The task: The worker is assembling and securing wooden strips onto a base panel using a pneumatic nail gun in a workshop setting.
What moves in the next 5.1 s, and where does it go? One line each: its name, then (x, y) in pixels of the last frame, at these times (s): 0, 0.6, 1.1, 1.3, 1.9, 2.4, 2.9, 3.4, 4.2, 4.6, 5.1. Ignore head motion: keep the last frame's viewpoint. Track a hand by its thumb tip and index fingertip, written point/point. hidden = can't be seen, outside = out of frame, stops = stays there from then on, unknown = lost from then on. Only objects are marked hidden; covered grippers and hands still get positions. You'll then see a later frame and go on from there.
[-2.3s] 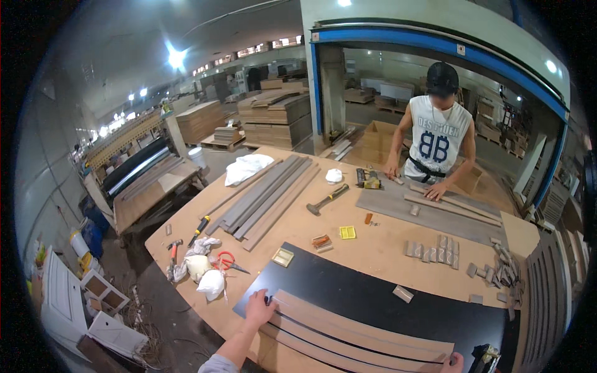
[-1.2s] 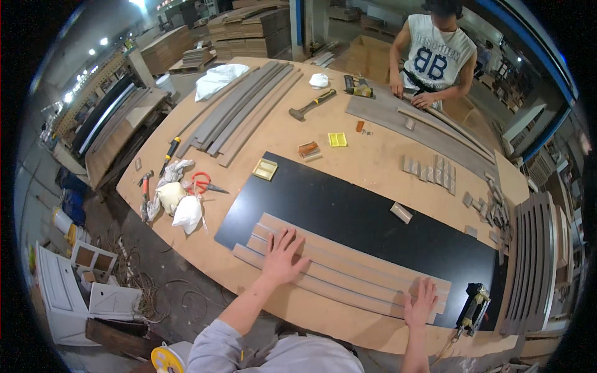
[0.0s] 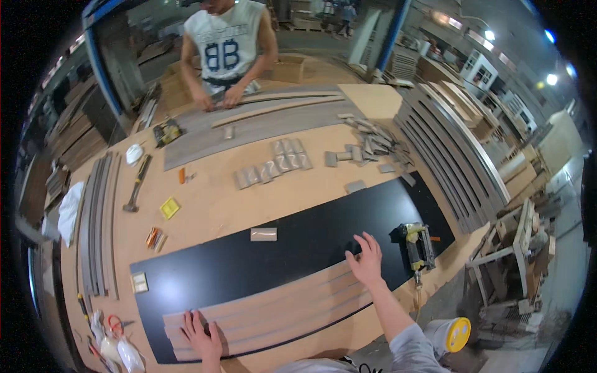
long wooden strip: (266, 295) (266, 295) (266, 295) (266, 295) (266, 295) (266, 295) (266, 295) (279, 287) (260, 286) (272, 281) (270, 281)
small wooden block with glue line: (264, 234) (264, 234) (264, 234) (263, 233) (301, 287) (332, 314) (363, 292) (390, 245) (361, 242) (365, 247) (369, 252)
small wooden block: (355, 186) (358, 184) (321, 210) stops
left hand: (213, 326)/(196, 313) (210, 330)/(194, 317) (259, 251)/(254, 229) (258, 247)/(254, 232) (304, 303)/(286, 282) (315, 308)/(321, 308) (340, 291)/(346, 291) (343, 264)/(339, 256) (331, 266)/(328, 252) (350, 246)/(348, 247) (350, 251)/(350, 252)
right hand: (350, 254)/(359, 237) (363, 189)/(360, 179) (315, 235)/(317, 226) (299, 257)/(302, 246) (305, 295)/(301, 285) (345, 307)/(332, 309) (372, 303)/(371, 287) (394, 259)/(398, 243) (370, 250)/(367, 237) (374, 257)/(373, 241) (379, 263)/(379, 245)

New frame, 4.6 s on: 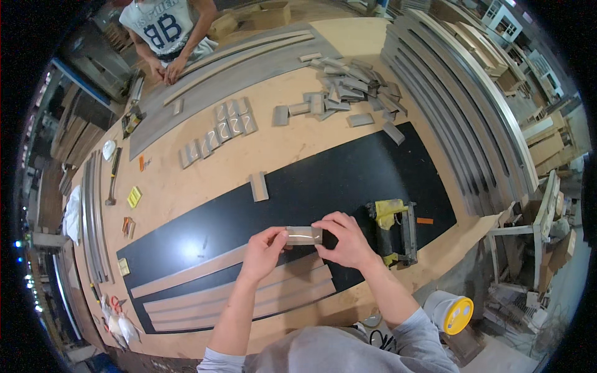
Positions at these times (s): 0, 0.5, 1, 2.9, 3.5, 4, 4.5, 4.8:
long wooden strip: (215, 264) (210, 266) (211, 265) (232, 262) (232, 260) stops
left hand: (286, 233)/(288, 230) (281, 241)/(286, 240) (252, 235)/(259, 230) (300, 251)/(297, 231) (298, 251)/(296, 230) (297, 250)/(295, 229) (298, 248)/(294, 228) (303, 247)/(299, 226)
right hand: (321, 246)/(317, 227) (319, 258)/(316, 238) (328, 244)/(327, 224) (323, 243)/(319, 225) (317, 255)/(322, 240) (318, 256)/(322, 239) (353, 231)/(355, 222) (378, 226)/(403, 199)

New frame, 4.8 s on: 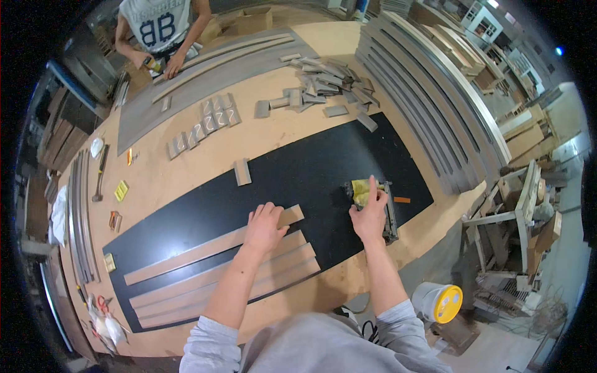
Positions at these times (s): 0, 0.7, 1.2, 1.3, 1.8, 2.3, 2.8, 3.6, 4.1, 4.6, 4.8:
long wooden strip: (215, 246) (214, 250) (214, 251) (214, 250) (213, 249) (210, 252) (211, 250) (218, 256) (222, 262) (210, 273) (183, 273)
yellow pneumatic nail gun: (373, 203) (324, 215) (324, 216) (327, 218) (312, 219) (299, 221) (304, 225) (362, 205) stops
left hand: (285, 231)/(280, 211) (288, 231)/(285, 216) (288, 231)/(284, 215) (290, 231)/(286, 215) (288, 231)/(284, 208) (290, 230)/(273, 194) (290, 230)/(274, 192) (205, 258)/(198, 257) (207, 260)/(200, 260) (213, 262)/(205, 260) (214, 258)/(207, 258)
right hand: (356, 208)/(378, 180) (310, 221)/(305, 198) (307, 223)/(305, 199) (309, 225)/(307, 201) (293, 227)/(292, 203) (280, 231)/(280, 209) (283, 236)/(285, 210) (290, 223)/(294, 205) (282, 206)/(287, 203) (316, 90)/(330, 76) (326, 93)/(340, 74)

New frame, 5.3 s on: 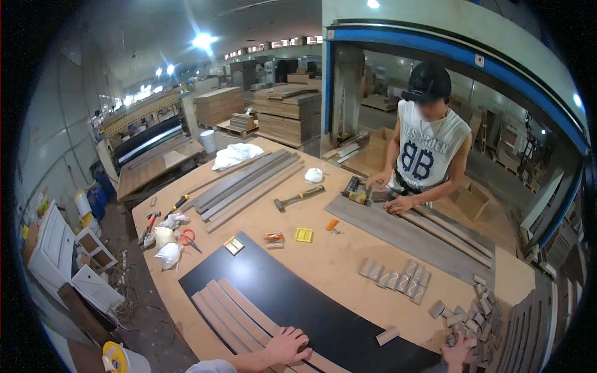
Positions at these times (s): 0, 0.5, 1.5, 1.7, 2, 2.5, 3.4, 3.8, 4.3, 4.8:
small wooden block: hidden hidden hidden (317, 331) (314, 325) (302, 311) (284, 320) (282, 323) (288, 321) (278, 325)
left hand: (310, 351)/(304, 343) (313, 350)/(307, 343) (318, 332)/(317, 325) (310, 326)/(309, 322) (306, 331)/(308, 319) (297, 311)/(300, 305) (276, 304)/(282, 312) (281, 306)/(282, 315) (271, 309)/(282, 312) (276, 314)/(278, 313)
right hand: (443, 346)/(462, 332) (378, 354)/(391, 342) (329, 313)/(333, 317) (348, 320)/(353, 323) (336, 331)/(352, 322) (343, 330)/(352, 322) (284, 323)/(289, 321) (279, 327)/(290, 323) (288, 327)/(296, 321) (278, 332)/(283, 322)

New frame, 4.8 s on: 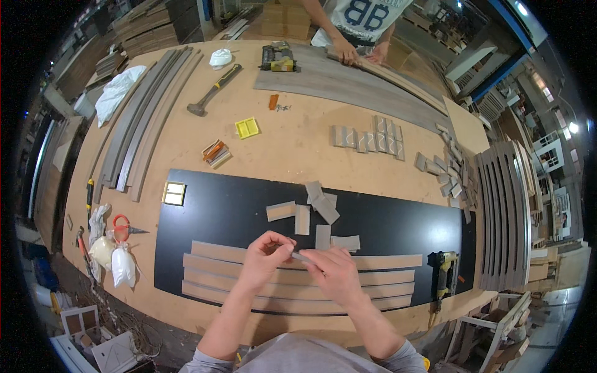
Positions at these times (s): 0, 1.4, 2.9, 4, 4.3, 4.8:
small wooden block: (301, 256) (271, 212) (289, 241) (282, 243) (279, 217) (270, 206)
left hand: (289, 246)/(288, 242) (269, 223)/(265, 214) (272, 226)/(269, 238) (271, 238)/(276, 230) (265, 236)/(261, 227) (273, 239)/(273, 232)
right hand: (308, 264)/(307, 251) (303, 226)/(305, 211) (293, 248)/(294, 235) (296, 251)/(293, 239) (287, 221)/(291, 209) (309, 232)/(312, 207)

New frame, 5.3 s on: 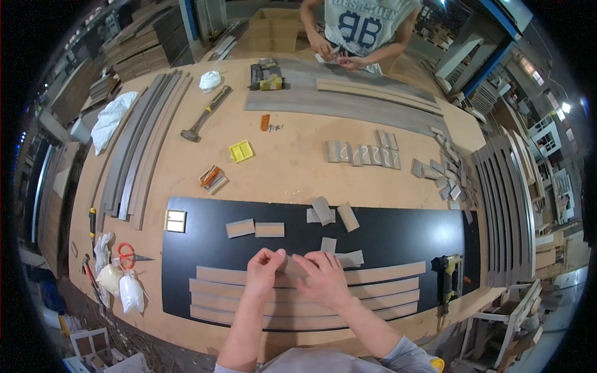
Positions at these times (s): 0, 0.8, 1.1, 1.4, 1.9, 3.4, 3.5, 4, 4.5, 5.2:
small wooden block: (293, 266) (281, 214) stops
small wooden block: (322, 210) (336, 212) (340, 212) (330, 223) (311, 232) stops
small wooden block: (348, 217) (348, 217) (348, 217) (348, 217) (360, 218) stops
small wooden block: (313, 216) (313, 216) (313, 216) (313, 216) (313, 216) (296, 289) (295, 291) (352, 323) (413, 318) (382, 237)
left hand: (280, 252)/(281, 259) (264, 262)/(265, 253) (264, 261)/(265, 252) (261, 261)/(264, 252) (260, 262)/(264, 252) (288, 263)/(295, 258) (293, 263)/(301, 258) (301, 278)/(298, 269) (321, 285)/(317, 276) (297, 275)/(292, 261)
right hand: (305, 280)/(297, 258) (308, 222)/(311, 201) (341, 215)/(342, 205) (334, 220)/(336, 206) (334, 230)/(340, 215) (311, 281)/(312, 260) (309, 288)/(310, 266) (314, 299)/(324, 283) (337, 306)/(349, 291) (338, 244)/(346, 228)

